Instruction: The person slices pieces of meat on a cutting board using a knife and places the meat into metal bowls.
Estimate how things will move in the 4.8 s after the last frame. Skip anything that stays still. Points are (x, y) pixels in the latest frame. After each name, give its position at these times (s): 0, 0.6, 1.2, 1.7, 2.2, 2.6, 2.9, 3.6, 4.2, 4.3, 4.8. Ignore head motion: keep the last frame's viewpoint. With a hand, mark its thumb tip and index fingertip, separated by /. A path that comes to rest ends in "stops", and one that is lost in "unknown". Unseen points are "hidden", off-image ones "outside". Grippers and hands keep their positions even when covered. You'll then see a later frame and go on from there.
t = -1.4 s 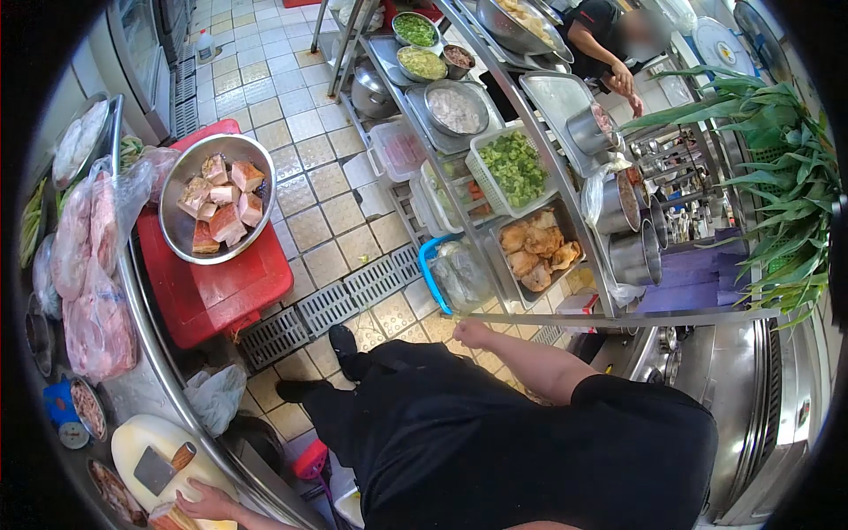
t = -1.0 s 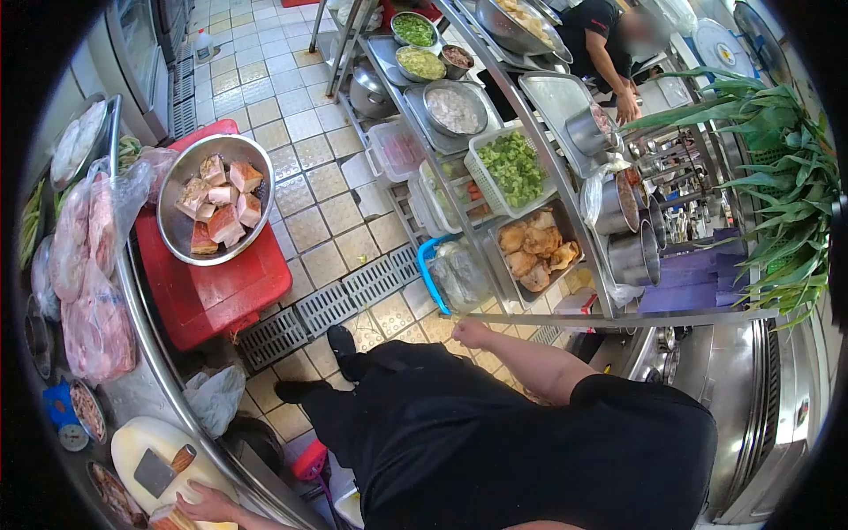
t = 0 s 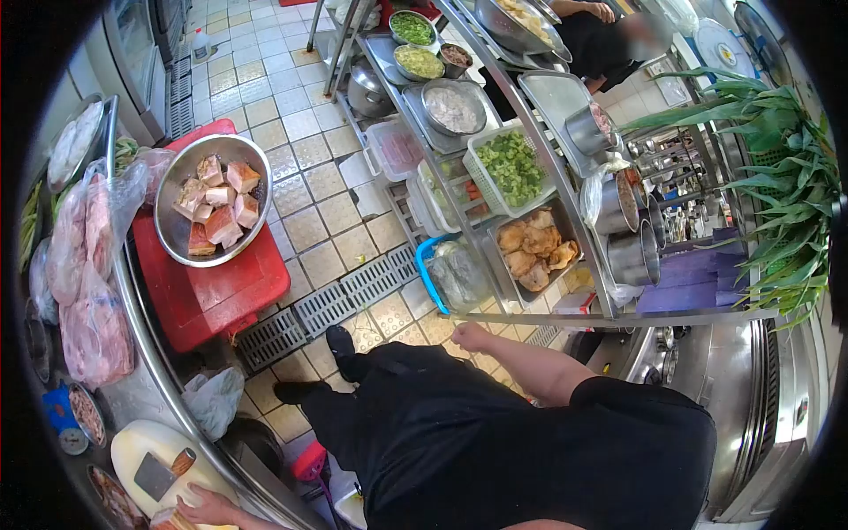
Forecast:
right hand: (453, 339)/(457, 341) (455, 339)/(459, 342) (456, 336)/(460, 339) (455, 335)/(459, 339) (456, 336)/(460, 341) (457, 336)/(460, 339) (456, 339)/(460, 341) (455, 338)/(460, 339) (438, 213)/(466, 188) (439, 215)/(468, 190) (485, 225)/(517, 202)

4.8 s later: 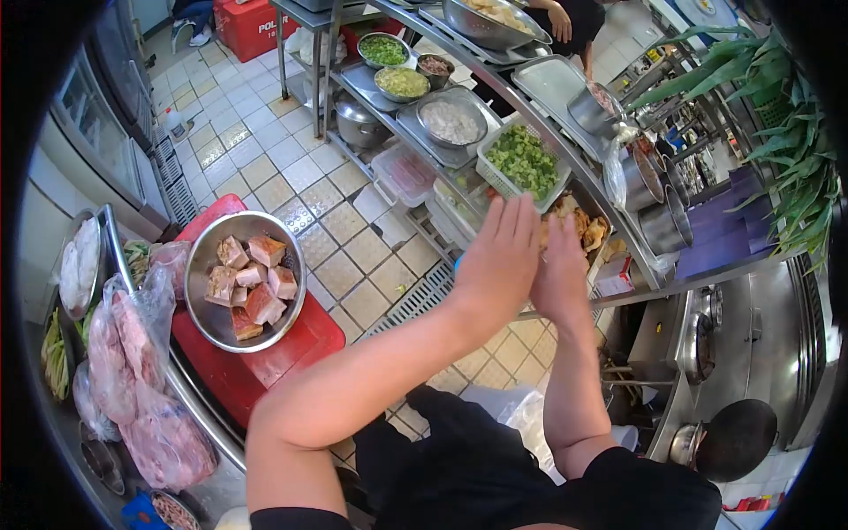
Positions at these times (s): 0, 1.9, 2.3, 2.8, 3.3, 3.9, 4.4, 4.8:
right hand: (533, 249)/(556, 216) (135, 62)/(181, 21) (386, 275)/(392, 250) (497, 354)/(503, 356) (500, 342)/(504, 346) (505, 356)/(506, 354) stops

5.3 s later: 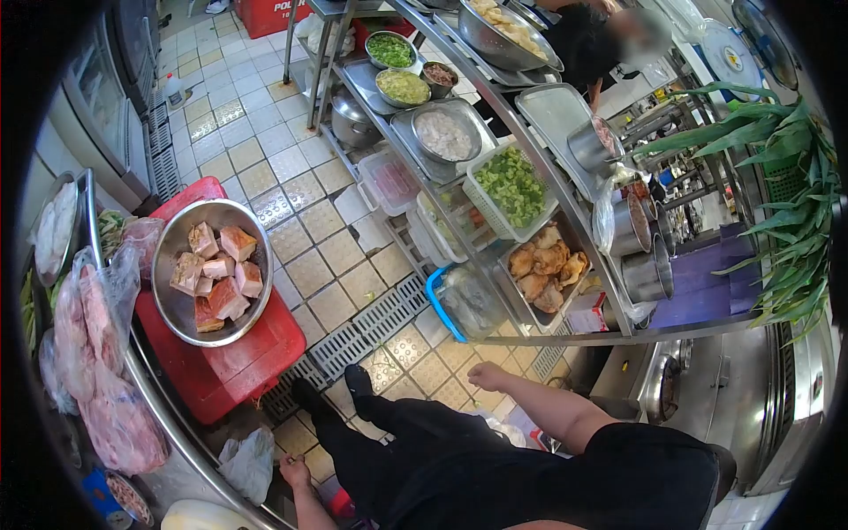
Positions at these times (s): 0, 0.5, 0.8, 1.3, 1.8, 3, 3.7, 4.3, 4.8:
left hand: (303, 457)/(292, 456) (308, 462)/(297, 461) (309, 464)/(297, 463) (306, 463)/(295, 462) (304, 462)/(292, 461) (304, 461)/(291, 460) (326, 484)/(323, 489) outside outside
right hand: (469, 381)/(470, 378) (470, 383)/(471, 380) (469, 382)/(471, 379) (465, 383)/(466, 380) (464, 384)/(465, 383) (464, 375)/(465, 380) (440, 354)/(442, 358) (426, 350)/(426, 351) (281, 471)/(280, 461)

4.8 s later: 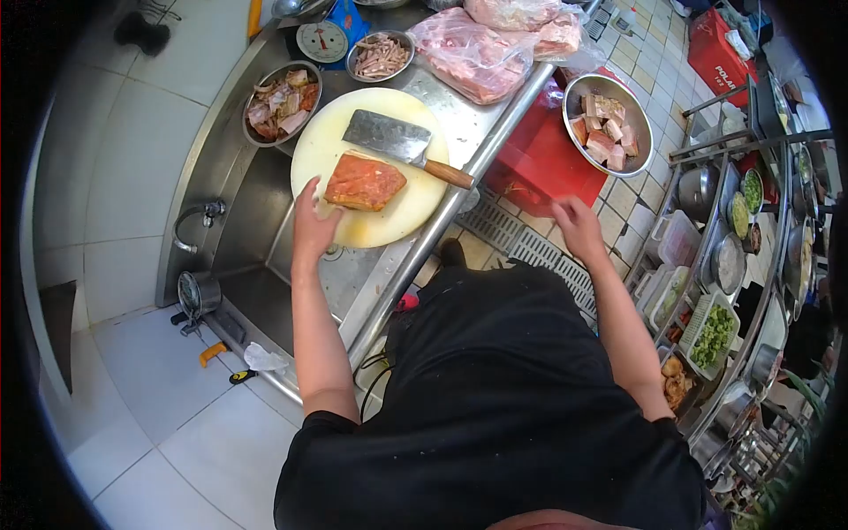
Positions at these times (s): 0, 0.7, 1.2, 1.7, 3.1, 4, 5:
cleaver with wooden handle: (400, 143) (412, 134) (433, 144) (400, 126) (411, 146) (394, 137) (468, 148)
large block of cured pork: (364, 183) (371, 171) (369, 150) (385, 163) (394, 160) (393, 156) (365, 179)
left hand: (343, 207)/(321, 183) (370, 182)/(364, 158) (370, 173)/(356, 135) (393, 191)/(370, 149) (401, 186)/(380, 147) (399, 183)/(384, 146) (368, 219)/(318, 167)
right hand: (555, 211)/(556, 210) (455, 166)/(455, 148) (465, 176)/(464, 163) (445, 169)/(449, 157) (456, 192)/(463, 183) (431, 173)/(431, 171) (503, 185)/(500, 172)

